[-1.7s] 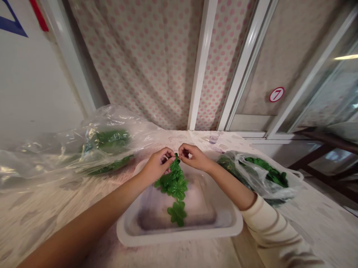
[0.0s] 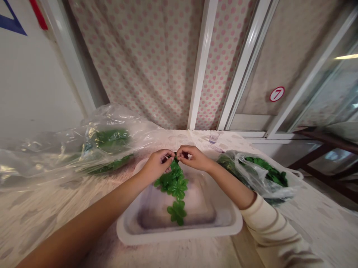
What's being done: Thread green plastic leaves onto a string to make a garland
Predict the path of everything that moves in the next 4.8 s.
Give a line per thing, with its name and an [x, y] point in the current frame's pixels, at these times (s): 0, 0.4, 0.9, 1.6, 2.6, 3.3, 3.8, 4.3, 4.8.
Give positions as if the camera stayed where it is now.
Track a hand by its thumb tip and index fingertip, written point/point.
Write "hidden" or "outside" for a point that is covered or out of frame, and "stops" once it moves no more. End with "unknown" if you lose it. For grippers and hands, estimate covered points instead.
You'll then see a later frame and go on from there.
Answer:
stack of green plastic leaves: [175, 161] [173, 154] [174, 152] [173, 157] [168, 147] [169, 146] [173, 154] [174, 157] [169, 151]
green plastic leaf: hidden hidden hidden hidden [171, 155] [192, 189] stops
left hand: [176, 159]/[175, 158] [174, 156]/[174, 150] [174, 153]/[175, 150] [175, 154]/[174, 157] [166, 147]/[168, 143] [167, 147]/[167, 143] [174, 154]/[169, 144] [176, 157]/[171, 147] [166, 148]/[163, 144]
right hand: [178, 159]/[178, 159] [178, 158]/[178, 158] [179, 156]/[178, 157] [179, 156]/[179, 157] [179, 160]/[178, 160] [183, 158]/[180, 158] [181, 153]/[173, 146] [179, 153]/[179, 153] [178, 157]/[178, 157]

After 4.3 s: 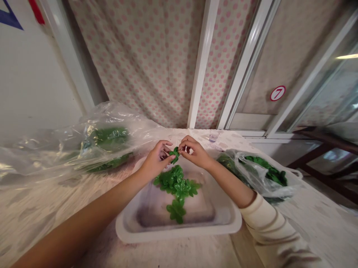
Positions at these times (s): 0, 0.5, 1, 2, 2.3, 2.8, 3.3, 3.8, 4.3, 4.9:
stack of green plastic leaves: [174, 155] [169, 149] [163, 143] [170, 150] [174, 154] stops
green plastic leaf: hidden [173, 155] [173, 167] [177, 172] stops
left hand: [176, 156]/[171, 146] [166, 146]/[163, 142] [163, 145]/[157, 139] [172, 152]/[164, 142] [174, 157]/[170, 144] [175, 158]/[172, 146] stops
right hand: [179, 151]/[179, 151] [178, 155]/[178, 155] [177, 160]/[178, 162] [180, 151]/[174, 146] [179, 152]/[177, 148] [180, 151]/[180, 150] stops

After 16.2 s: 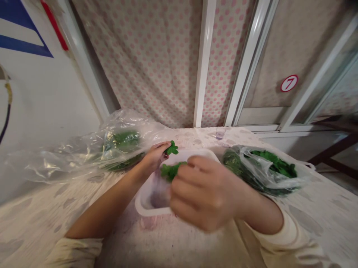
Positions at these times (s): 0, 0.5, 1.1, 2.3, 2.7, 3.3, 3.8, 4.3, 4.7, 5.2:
stack of green plastic leaves: [172, 149] [172, 148] [176, 155] stops
left hand: [174, 143]/[172, 144] [174, 143]/[173, 143] [179, 150]/[177, 151] [182, 153]/[178, 154] [181, 152]/[179, 154] [179, 152]/[177, 153] [178, 153]/[178, 154] [181, 153]/[178, 154] [179, 153]/[177, 154] [177, 153]/[176, 154]

